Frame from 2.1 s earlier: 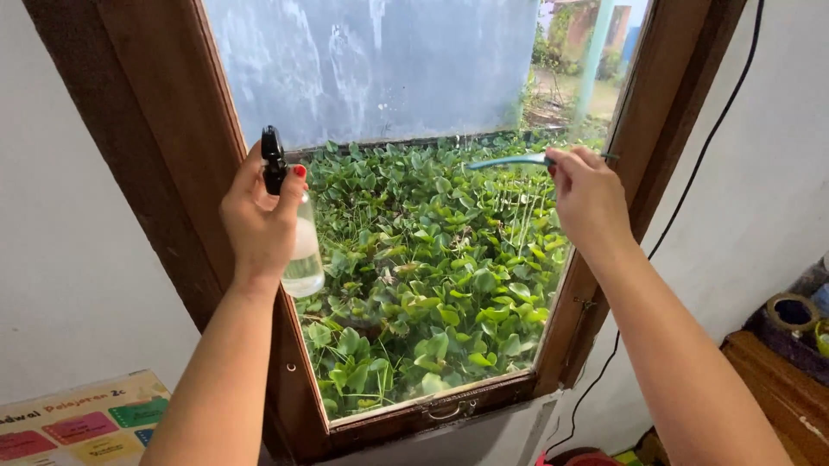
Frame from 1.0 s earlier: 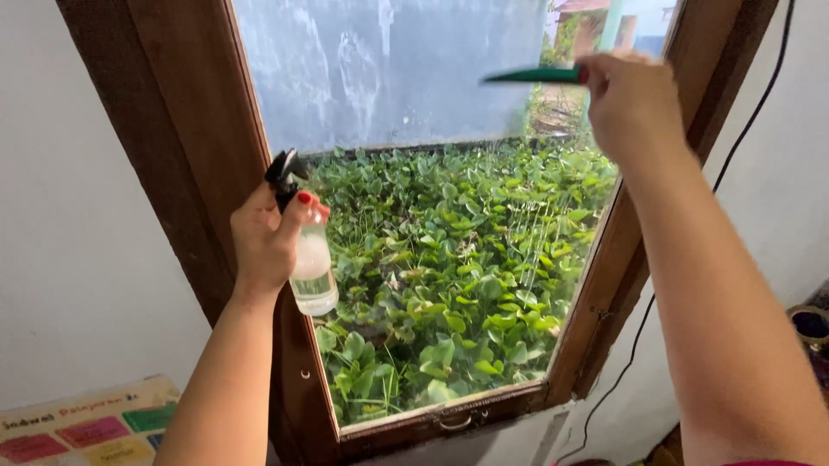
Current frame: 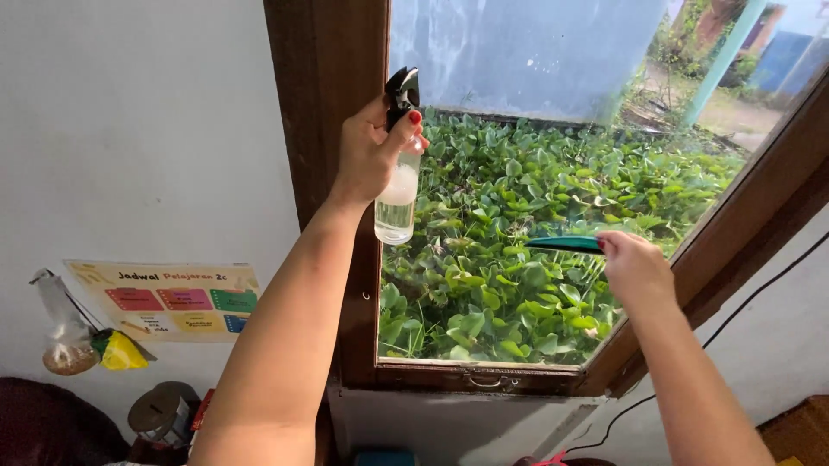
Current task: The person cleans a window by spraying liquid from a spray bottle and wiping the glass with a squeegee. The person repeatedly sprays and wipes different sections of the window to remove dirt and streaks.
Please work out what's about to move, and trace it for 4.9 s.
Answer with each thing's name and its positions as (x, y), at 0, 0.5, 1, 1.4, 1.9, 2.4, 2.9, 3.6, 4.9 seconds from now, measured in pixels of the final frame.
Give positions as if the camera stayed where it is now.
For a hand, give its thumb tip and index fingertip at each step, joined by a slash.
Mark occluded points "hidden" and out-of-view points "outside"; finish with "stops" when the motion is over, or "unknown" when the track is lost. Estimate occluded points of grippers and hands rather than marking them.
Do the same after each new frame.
blue squeegee: (597, 246) (616, 200) outside (605, 109) (554, 160) (550, 96) (606, 107) (604, 192) outside
left hand: (418, 115)/(419, 86) (416, 122)/(419, 113) (413, 126)/(416, 112) (415, 123)/(419, 112) (423, 120)/(423, 126) (416, 127)/(420, 106) (416, 125)/(419, 102) (414, 126)/(418, 100) (435, 133)/(438, 115)
right hand: (607, 243)/(597, 241) (634, 201)/(620, 200) outside (611, 113)/(590, 109) (549, 171)/(541, 160) (554, 125)/(541, 99) (622, 123)/(604, 109) (612, 206)/(605, 194) (696, 10)/outside

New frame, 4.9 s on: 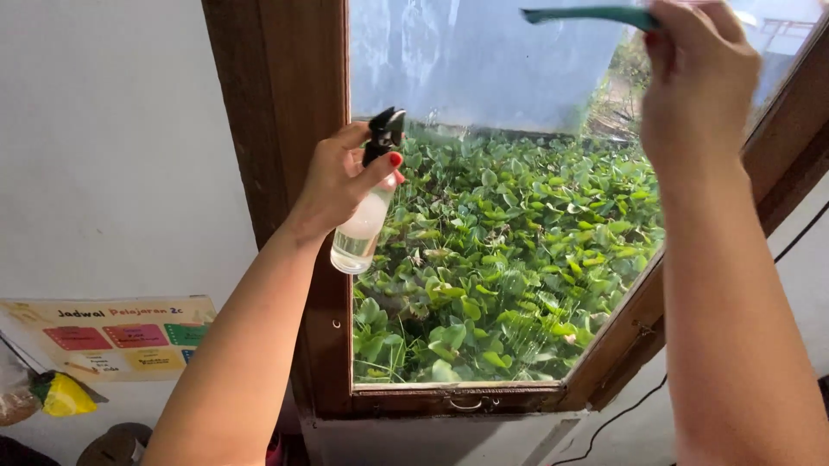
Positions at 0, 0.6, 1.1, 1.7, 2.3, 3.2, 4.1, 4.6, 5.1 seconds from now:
clear spray bottle with black nozzle: (369, 198) (352, 208) (352, 210) (350, 206) (353, 223) (341, 277) (337, 337) (332, 345) (317, 349)
blue squeegee: (641, 19) (581, 72) (537, 110) (500, 130) (480, 202) (421, 310) (441, 224) (444, 223) (432, 255)
left hand: (399, 157)/(403, 137) (373, 168)/(366, 153) (375, 169)/(370, 149) (369, 157)/(354, 138) (375, 179)/(359, 161) (366, 235)/(344, 210) (361, 293)/(337, 269) (356, 298)/(332, 275) (349, 306)/(328, 279)
right hand: (655, 32)/(643, 6) (629, 31)/(608, 23) (533, 117)/(516, 108) (502, 147)/(489, 134) (489, 223)/(481, 209) (421, 332)/(409, 306) (431, 245)/(421, 221) (438, 245)/(428, 222) (429, 281)/(420, 254)

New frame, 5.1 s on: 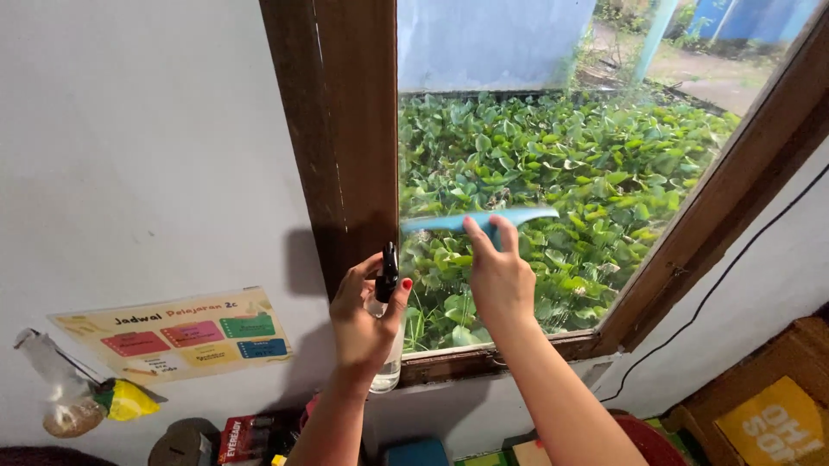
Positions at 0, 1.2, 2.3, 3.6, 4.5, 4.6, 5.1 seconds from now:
clear spray bottle with black nozzle: (387, 325) (379, 347) (379, 338) (384, 337) (403, 355) (411, 352) (468, 352)
blue squeegee: (481, 223) (485, 231) (491, 233) (502, 251) (520, 265) (544, 230) (584, 227)
left hand: (411, 281)/(386, 257) (404, 309)/(382, 282) (403, 304)/(382, 281) (404, 303)/(384, 280) (416, 321)/(393, 301) (424, 320)/(401, 299) (475, 322)/(455, 302)
right hand: (480, 248)/(469, 223) (486, 240)/(474, 232) (489, 244)/(480, 234) (498, 273)/(484, 254) (527, 280)/(510, 270) (554, 249)/(539, 231) (587, 246)/(577, 227)

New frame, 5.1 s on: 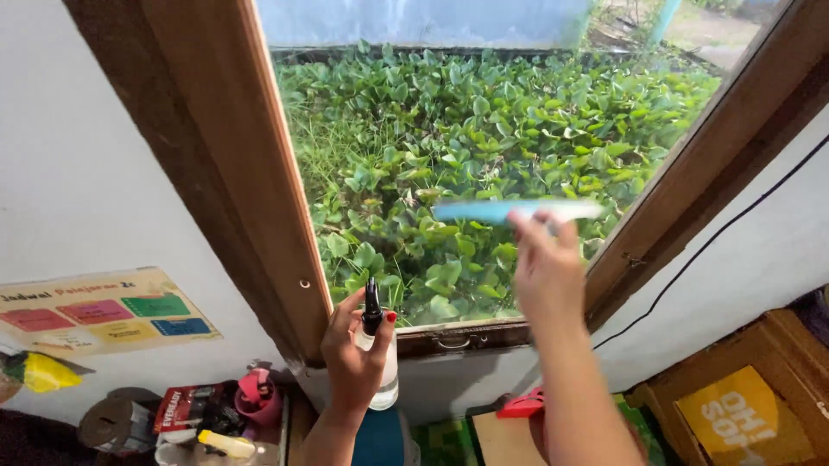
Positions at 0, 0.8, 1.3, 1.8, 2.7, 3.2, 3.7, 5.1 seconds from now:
clear spray bottle with black nozzle: (378, 348) (450, 377) (438, 380) (418, 377) (482, 393) (470, 377) (457, 378) (537, 273)
blue squeegee: (521, 214) (566, 191) (513, 321) (501, 324) (556, 314) (592, 212) (580, 237) (588, 287)
left hand: (390, 316)/(370, 293) (467, 347)/(444, 317) (454, 352)/(435, 324) (440, 350)/(426, 319) (523, 386)/(516, 348) (503, 361)/(493, 318) (483, 357)/(468, 319) (586, 245)/(581, 230)
right hand: (523, 234)/(514, 212) (564, 200)/(561, 195) (504, 322)/(527, 312) (505, 336)/(514, 323) (562, 319)/(562, 328) (595, 213)/(593, 223) (589, 240)/(590, 254) (590, 291)/(585, 302)

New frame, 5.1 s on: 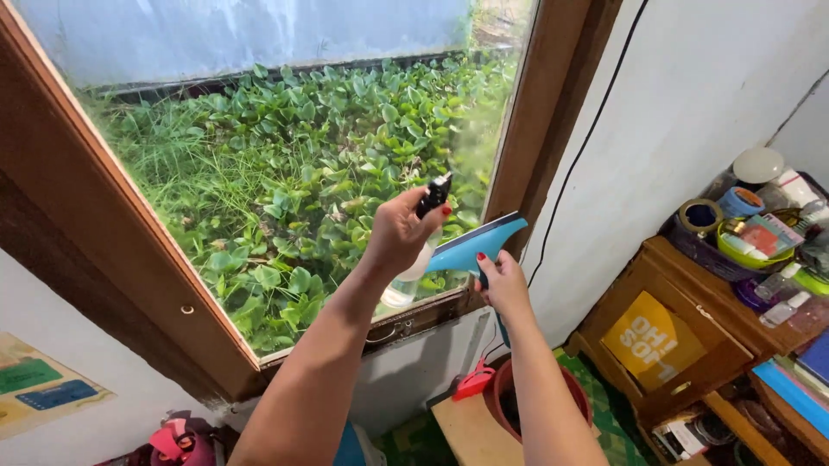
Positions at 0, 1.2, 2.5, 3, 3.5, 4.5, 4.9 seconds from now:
clear spray bottle with black nozzle: (416, 246) (320, 265) (328, 310) (356, 340) (362, 359) (357, 350) (330, 348)
blue squeegee: (477, 251) (462, 147) (452, 210) (454, 216) (454, 220) (461, 194) (452, 239)
left hand: (450, 211)/(446, 199) (340, 224)/(330, 189) (349, 273)/(332, 235) (373, 296)/(353, 265) (374, 319)/(351, 288) (370, 314)/(345, 283) (342, 316)/(318, 282)
right hand: (478, 254)/(478, 266) (476, 141)/(468, 153) (461, 204)/(459, 219) (464, 214)/(463, 231) (463, 221)/(469, 234) (471, 192)/(469, 207) (461, 238)/(457, 254)

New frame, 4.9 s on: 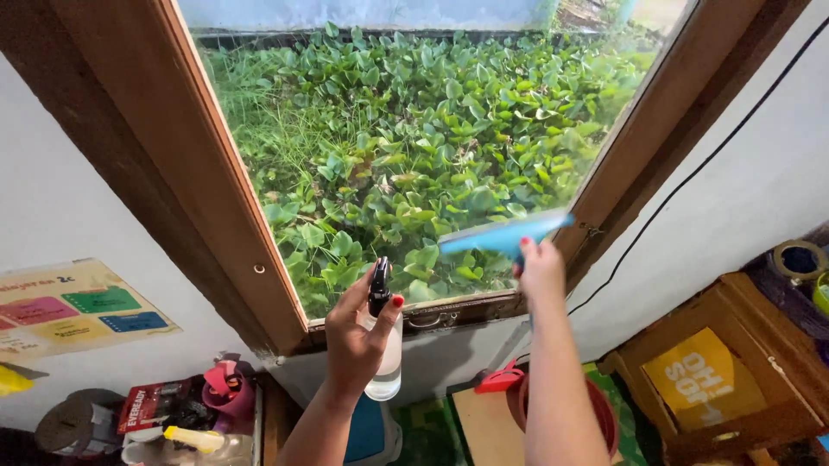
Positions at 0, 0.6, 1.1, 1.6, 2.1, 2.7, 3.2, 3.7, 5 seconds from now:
clear spray bottle with black nozzle: (382, 333) (335, 311) (342, 304) (381, 322) (391, 337) (400, 338) (403, 338) (355, 345) (300, 329)
blue squeegee: (514, 239) (519, 232) (507, 254) (502, 280) (498, 291) (481, 306) (494, 276) (506, 272) (433, 268)
left hand: (399, 303)/(379, 264) (354, 293)/(338, 253) (360, 291)/(342, 251) (400, 307)/(377, 268) (407, 320)/(382, 285) (415, 322)/(388, 289) (426, 322)/(395, 285) (375, 334)/(348, 301) (323, 324)/(296, 283)
right hand: (524, 241)/(517, 256) (534, 231)/(538, 254) (517, 251)/(523, 272) (509, 275)/(506, 291) (505, 291)/(507, 310) (491, 302)/(491, 315) (504, 276)/(502, 283) (516, 273)/(519, 284) (442, 270)/(440, 281)

